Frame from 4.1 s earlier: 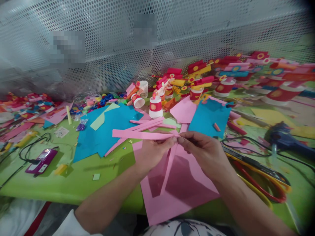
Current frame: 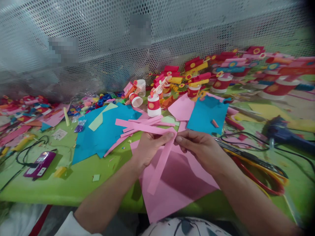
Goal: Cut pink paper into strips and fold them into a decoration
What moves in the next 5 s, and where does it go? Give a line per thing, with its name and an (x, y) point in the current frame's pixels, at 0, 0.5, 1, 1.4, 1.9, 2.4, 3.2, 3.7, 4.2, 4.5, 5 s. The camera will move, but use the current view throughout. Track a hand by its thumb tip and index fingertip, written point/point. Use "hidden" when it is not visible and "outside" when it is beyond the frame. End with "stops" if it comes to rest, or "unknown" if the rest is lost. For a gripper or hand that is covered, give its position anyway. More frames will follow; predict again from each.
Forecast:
interfolded pink paper strips: (173, 134) (173, 134) (172, 135) (173, 135) (175, 135) (177, 138) (179, 139) (177, 137) stops
left hand: (176, 134)/(174, 132) (177, 134)/(175, 132) (176, 136)/(178, 138) (177, 135)/(177, 134) (176, 135)/(180, 135) (176, 132)/(177, 136) (177, 135)/(175, 137) (174, 132)/(174, 138) (172, 131)/(172, 137) (173, 133)/(173, 139) (174, 132)/(174, 139)
right hand: (174, 138)/(174, 140) (174, 138)/(175, 141) (177, 134)/(177, 144) (175, 133)/(176, 142) (178, 134)/(180, 141) (180, 138)/(182, 143) (180, 140)/(180, 142) (178, 139)/(179, 144) (176, 138)/(176, 142) (174, 139)/(175, 140) (175, 136)/(181, 143)

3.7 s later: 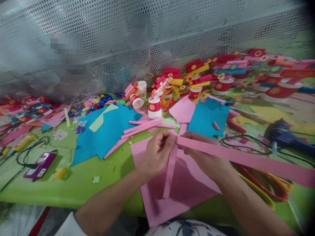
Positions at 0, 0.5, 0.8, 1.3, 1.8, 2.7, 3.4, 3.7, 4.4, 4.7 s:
interfolded pink paper strips: (178, 140) (177, 139) (177, 139) (177, 139) (177, 139) (175, 148) (172, 134) (175, 135) (176, 139) (175, 138)
left hand: (175, 135)/(175, 141) (173, 134)/(173, 139) (174, 135)/(174, 142) (175, 135)/(175, 142) (177, 137)/(175, 145) (178, 148)/(172, 148) (171, 130)/(165, 132) (174, 134)/(166, 138) (178, 140)/(178, 139) (175, 137)/(175, 137)
right hand: (179, 142)/(180, 147) (177, 141)/(177, 145) (175, 142)/(176, 143) (176, 139)/(182, 146) (175, 140)/(186, 149) (173, 152)/(174, 150) (173, 142)/(175, 141) (173, 139)/(178, 141) (176, 139)/(183, 148) (174, 140)/(178, 145)

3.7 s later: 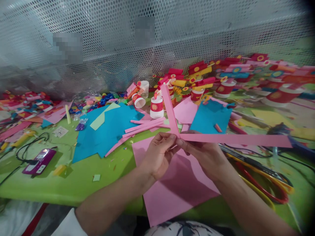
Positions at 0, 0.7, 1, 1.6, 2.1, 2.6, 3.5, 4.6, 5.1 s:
left hand: (178, 134)/(169, 138) (182, 140)/(181, 139) (179, 137)/(178, 137) (176, 136)/(177, 135) (178, 135)/(177, 136) (178, 134)/(176, 133) (180, 134)/(179, 133) (184, 140)/(179, 132) (183, 136)/(177, 146)
right hand: (177, 139)/(181, 141) (179, 139)/(185, 148) (177, 140)/(181, 145) (178, 142)/(180, 137) (178, 141)/(179, 139) (179, 142)/(175, 138) (180, 139)/(177, 134) (181, 137)/(178, 134) (182, 136)/(180, 133)

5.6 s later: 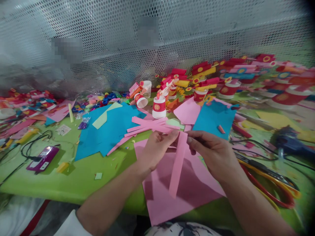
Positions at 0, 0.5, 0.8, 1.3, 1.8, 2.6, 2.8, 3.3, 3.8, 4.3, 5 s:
left hand: (181, 129)/(185, 134) (182, 138)/(180, 134) (182, 137)/(179, 138) (182, 139)/(181, 140) (181, 140)/(180, 143) (184, 139)/(182, 137) (186, 140)/(182, 136) (186, 137)/(181, 133) (187, 136)/(182, 133) (185, 137)/(186, 134) (185, 137)/(185, 133)
right hand: (185, 138)/(182, 132) (185, 141)/(181, 137) (181, 142)/(181, 139) (182, 141)/(184, 141) (183, 143)/(183, 140) (185, 142)/(179, 139) (185, 141)/(180, 137) (185, 139)/(183, 133) (188, 137)/(184, 133) stops

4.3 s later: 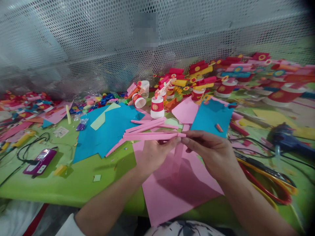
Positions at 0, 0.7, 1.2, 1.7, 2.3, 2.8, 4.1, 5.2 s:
left hand: (183, 137)/(184, 134) (183, 137)/(183, 133) (188, 141)/(184, 136) (184, 139)/(181, 139) (190, 144)/(187, 138) (190, 143)/(185, 137) unknown
right hand: (182, 139)/(182, 133) (184, 138)/(183, 134) (186, 136)/(187, 136) (184, 138)/(187, 139) (183, 135)/(184, 140) (184, 134)/(183, 138) stops

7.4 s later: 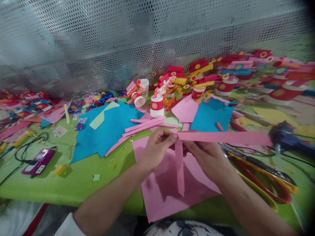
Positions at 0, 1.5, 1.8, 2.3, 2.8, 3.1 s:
left hand: (180, 133)/(175, 139) (181, 135)/(181, 135) (181, 137)/(183, 137) (180, 135)/(185, 135) (185, 138)/(180, 144) (183, 139)/(179, 144)
right hand: (182, 138)/(179, 144) (181, 139)/(182, 138) (182, 138)/(184, 142) (185, 136)/(187, 139) (184, 136)/(186, 138) (182, 137)/(185, 139)

